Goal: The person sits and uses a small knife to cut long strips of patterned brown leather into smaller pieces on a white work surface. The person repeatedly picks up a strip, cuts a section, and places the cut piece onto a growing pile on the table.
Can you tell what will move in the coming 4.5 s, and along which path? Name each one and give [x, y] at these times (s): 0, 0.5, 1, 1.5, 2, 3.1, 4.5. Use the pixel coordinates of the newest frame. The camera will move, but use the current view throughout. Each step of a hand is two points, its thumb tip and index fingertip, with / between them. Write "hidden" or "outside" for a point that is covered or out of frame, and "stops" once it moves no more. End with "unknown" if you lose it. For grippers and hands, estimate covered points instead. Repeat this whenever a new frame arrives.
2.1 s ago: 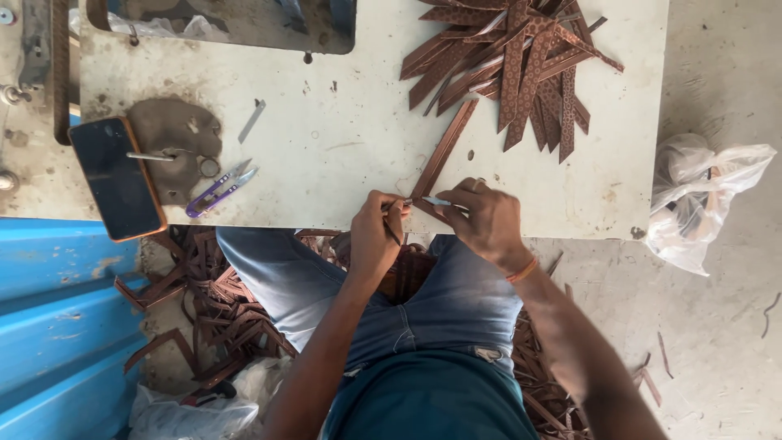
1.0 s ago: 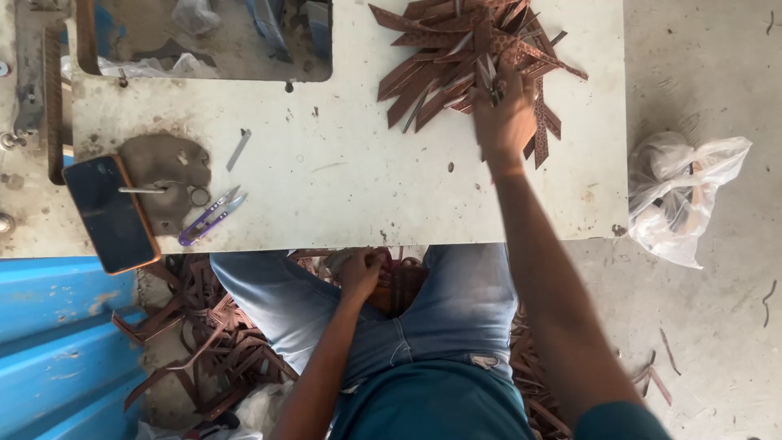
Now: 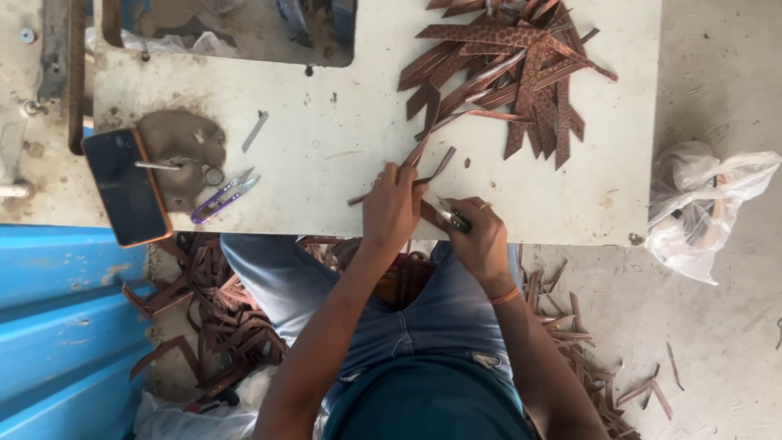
dark-handled thread snips: [455, 219] [450, 221] [448, 223] [454, 216] [440, 208] [430, 201] [424, 196]
V-shaped brown leather strap: [412, 161] [410, 165] [411, 158] [417, 163] [431, 164] [423, 166] [418, 165]
left hand: [424, 186]/[411, 176] [407, 187]/[401, 186] [413, 183]/[404, 182] [408, 191]/[408, 184] [423, 199]/[416, 187] [410, 192]/[406, 191] [407, 192]/[402, 190]
right hand: [444, 218]/[449, 201] [444, 221]/[448, 203] [445, 226]/[446, 205] [429, 214]/[443, 194] [428, 201]/[435, 191] [437, 206]/[434, 194] [434, 200]/[430, 193]

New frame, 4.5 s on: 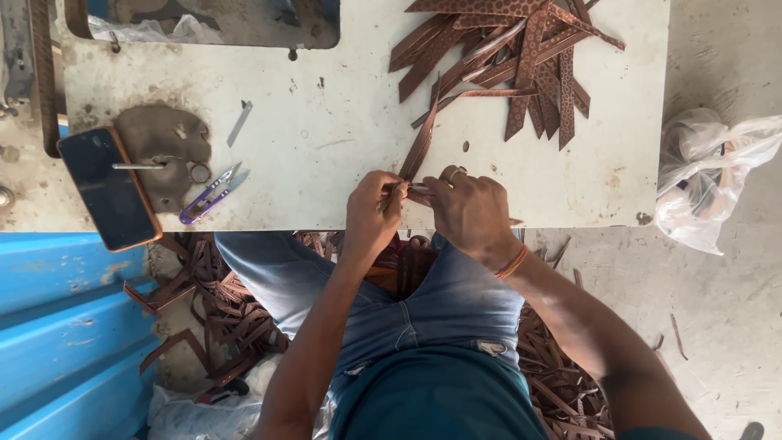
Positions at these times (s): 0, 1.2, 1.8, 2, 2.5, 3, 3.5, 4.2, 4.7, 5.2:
dark-handled thread snips: [423, 189] [424, 187] [423, 186] [417, 186] [424, 187] [421, 187] [439, 194] [418, 187] [417, 190] [411, 187]
left hand: [406, 186]/[400, 184] [401, 184]/[400, 184] [402, 185]/[398, 183] [403, 186]/[399, 184] [398, 184]/[398, 184] [397, 184]/[397, 184] [400, 189]/[398, 189] [390, 186]/[388, 186] stops
right hand: [433, 192]/[429, 186] [434, 185]/[429, 184] [426, 190]/[427, 181] [422, 184]/[425, 184] [425, 194]/[426, 184] [422, 192]/[425, 187] [424, 200]/[436, 177] [417, 193]/[420, 181] stops

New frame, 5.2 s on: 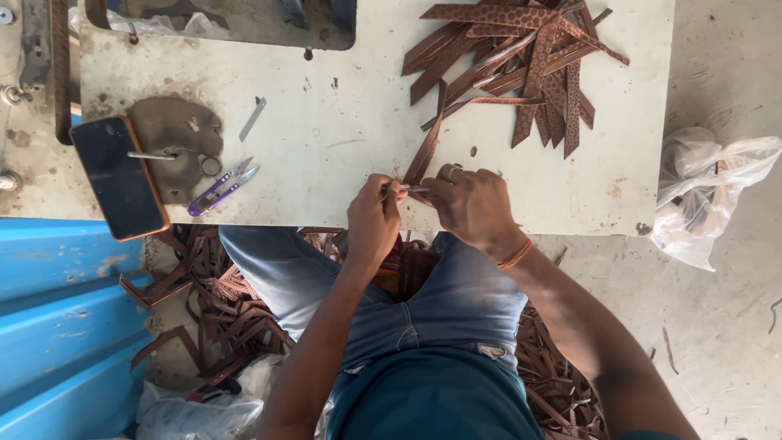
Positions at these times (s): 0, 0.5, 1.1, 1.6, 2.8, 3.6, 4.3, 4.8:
dark-handled thread snips: [419, 188] [440, 202] [442, 208] [325, 298] [455, 185] [452, 174] [459, 198] [464, 207]
V-shaped brown leather strap: [420, 161] [420, 162] [426, 179] [265, 337] hidden hidden hidden hidden
V-shaped brown leather strap: hidden hidden hidden hidden [401, 185] [408, 176] [409, 171] [421, 178]
thin brown leather strip: hidden hidden hidden hidden [414, 195] [421, 188] [419, 197] [405, 216]
left hand: [395, 183]/[393, 187] [392, 184]/[392, 188] [382, 263]/[380, 270] [371, 237]/[370, 236] [424, 251]/[419, 243] [408, 205]/[412, 194] [420, 199]/[412, 192] [416, 202]/[410, 203]
right hand: [421, 197]/[425, 191] [424, 206]/[440, 186] [427, 214]/[440, 197] [340, 297]/[326, 273] [443, 184]/[452, 173] [432, 178]/[445, 152] [438, 202]/[438, 189] [448, 208]/[455, 195]

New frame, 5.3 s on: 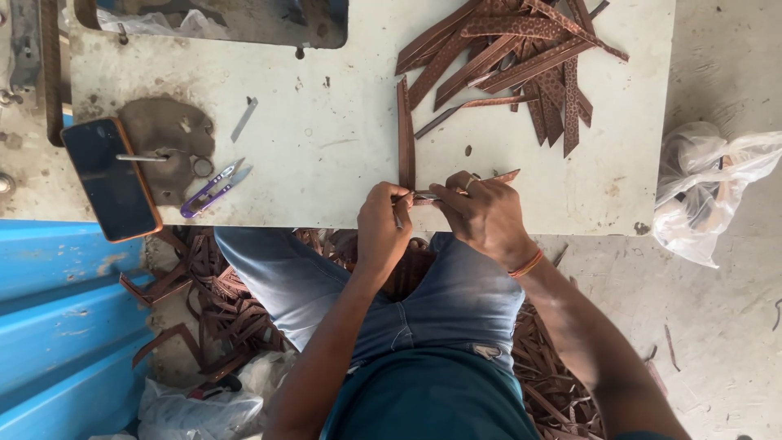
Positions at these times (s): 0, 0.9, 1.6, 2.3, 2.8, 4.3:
dark-handled thread snips: [426, 196] [424, 196] [453, 192] [452, 204] [423, 202] [430, 200]
thin brown leather strip: [398, 213] [399, 215] [394, 217] [390, 201] stops
right hand: [434, 200]/[436, 193] [432, 201]/[431, 190] [442, 194]/[444, 185] [443, 205]/[452, 188] [429, 208]/[429, 199] [429, 204]/[430, 193]

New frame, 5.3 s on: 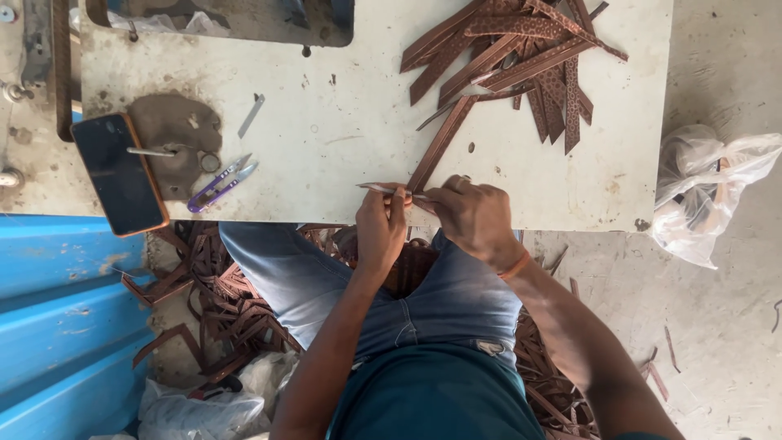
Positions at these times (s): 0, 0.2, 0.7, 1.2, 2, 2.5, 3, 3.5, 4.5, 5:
dark-handled thread snips: [424, 198] [458, 206] [452, 205] [408, 191] [458, 222] [408, 217] [543, 60] [459, 173] [474, 221] [530, 181]
V-shaped brown leather strap: [424, 169] [423, 170] [408, 165] [407, 163] [446, 180] [254, 330] hidden hidden hidden hidden
V-shaped brown leather strap: hidden hidden hidden hidden hidden hidden hidden [426, 163] [440, 204] [396, 189]
thin brown leather strip: [386, 188] [385, 191] [360, 182] [359, 183] [284, 205] hidden hidden hidden hidden hidden
pile of brown leather straps: [522, 50] [522, 50] [522, 50] [522, 50] [522, 50] [522, 50] [515, 61] [503, 87] stops
left hand: [402, 192]/[402, 191] [401, 192]/[402, 191] [377, 188]/[374, 186] [379, 189]/[372, 187] [304, 208]/[312, 206] [387, 251]/[389, 245] [399, 247]/[399, 245] [405, 254]/[401, 250] [429, 217]/[435, 220] [390, 197]/[387, 182]
right hand: [432, 198]/[432, 195] [435, 203]/[450, 184] [436, 208]/[444, 186] [407, 199]/[408, 185] [441, 222]/[447, 216] [402, 218]/[397, 194] [541, 56]/[543, 41] [457, 165]/[448, 151] [460, 226]/[458, 221] [512, 169]/[516, 159]

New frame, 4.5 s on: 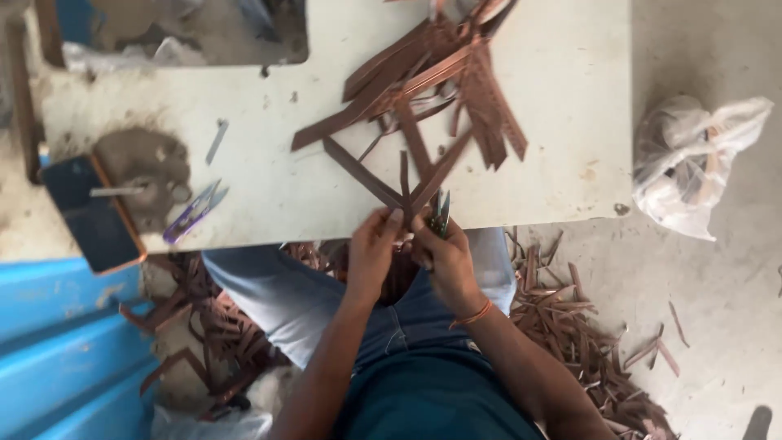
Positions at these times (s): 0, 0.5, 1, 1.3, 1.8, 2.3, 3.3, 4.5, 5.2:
dark-handled thread snips: [439, 216] [493, 170] [396, 185] [413, 195] [421, 213] [401, 204] [402, 206] [420, 202] [392, 199]
V-shaped brown leather strap: [404, 203] [361, 192] [369, 179] [367, 179] [387, 178] [386, 174] [385, 174] [390, 177] [384, 172]
pile of brown leather straps: [442, 78] [446, 76] [426, 82] stops
left hand: [395, 217]/[404, 218] [355, 200]/[351, 186] [389, 209]/[365, 193] [375, 207]/[367, 199] [381, 202]/[380, 201] [380, 199]/[380, 195] [378, 201]/[377, 200] stops
right hand: [425, 223]/[424, 218] [474, 160]/[477, 150] [401, 186]/[395, 174] [395, 200]/[390, 189] [410, 210]/[412, 190] [416, 207]/[407, 198] [410, 205]/[405, 203] [410, 209]/[419, 193] [395, 203]/[397, 194]

